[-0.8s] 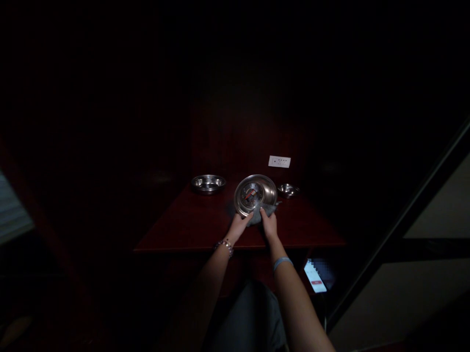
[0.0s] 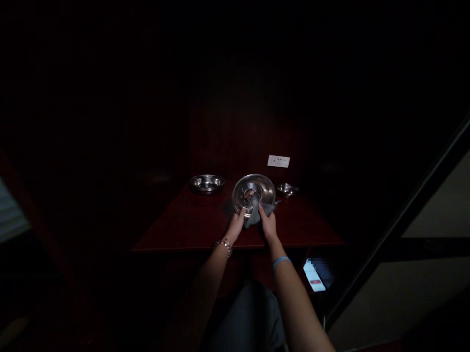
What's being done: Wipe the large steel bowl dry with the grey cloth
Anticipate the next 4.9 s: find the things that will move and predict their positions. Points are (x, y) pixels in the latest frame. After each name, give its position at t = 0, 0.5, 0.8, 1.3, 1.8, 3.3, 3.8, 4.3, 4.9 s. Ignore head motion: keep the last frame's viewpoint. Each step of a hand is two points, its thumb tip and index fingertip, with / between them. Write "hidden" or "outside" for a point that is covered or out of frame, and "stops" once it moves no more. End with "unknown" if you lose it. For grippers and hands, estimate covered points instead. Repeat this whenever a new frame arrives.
left hand: (246, 207)/(248, 204) (245, 207)/(248, 206) (241, 205)/(245, 202) (236, 206)/(239, 206) (240, 205)/(244, 206) (245, 208)/(247, 207) (247, 208)/(247, 205) (252, 212)/(249, 206) (251, 212)/(249, 206)

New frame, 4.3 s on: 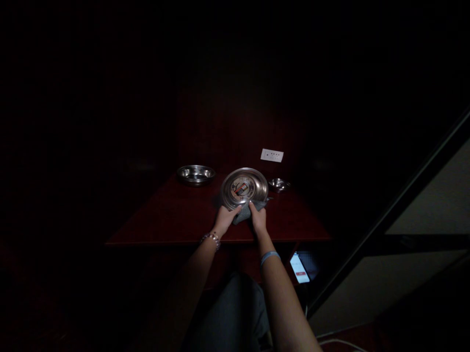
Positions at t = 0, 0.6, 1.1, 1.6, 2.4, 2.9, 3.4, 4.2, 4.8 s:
left hand: (242, 207)/(239, 200) (241, 206)/(239, 201) (241, 207)/(239, 200) (237, 202)/(236, 197) (237, 204)/(238, 200) (233, 200)/(237, 200) (233, 203)/(237, 203) (244, 208)/(244, 203) (238, 204)/(240, 201)

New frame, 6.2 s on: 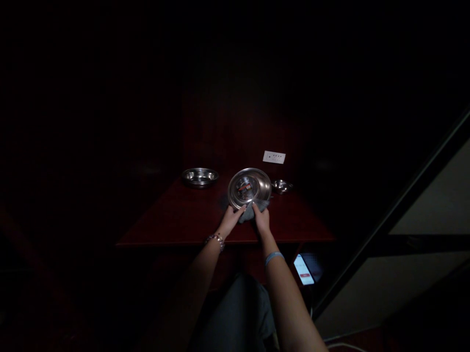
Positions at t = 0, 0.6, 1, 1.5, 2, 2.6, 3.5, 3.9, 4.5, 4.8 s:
left hand: (245, 206)/(242, 199) (231, 197)/(230, 192) (242, 204)/(238, 197) (234, 199)/(229, 193) (242, 205)/(236, 195) (236, 199)/(232, 193) (237, 201)/(230, 192) (237, 200)/(230, 193) (233, 198)/(231, 193) (226, 196)/(223, 192)

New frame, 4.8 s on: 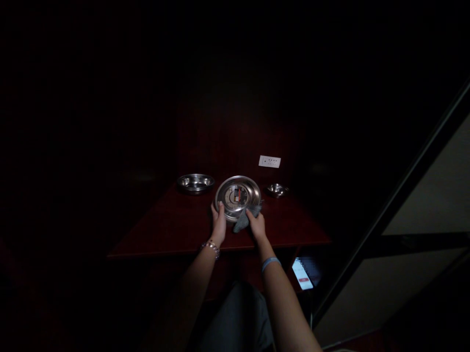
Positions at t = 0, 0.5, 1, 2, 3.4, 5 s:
left hand: (222, 202)/(219, 198) (240, 210)/(234, 202) (227, 204)/(227, 200) (238, 210)/(233, 202) (230, 205)/(229, 199) (236, 207)/(235, 205)

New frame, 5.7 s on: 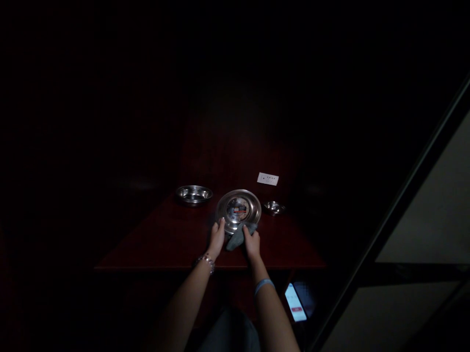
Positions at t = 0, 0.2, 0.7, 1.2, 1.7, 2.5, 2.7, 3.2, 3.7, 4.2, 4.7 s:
left hand: (224, 218)/(227, 219) (225, 217)/(227, 218) (230, 222)/(227, 217) (230, 225)/(227, 218) (230, 225)/(230, 223) (238, 226)/(235, 221) (235, 227)/(233, 222) stops

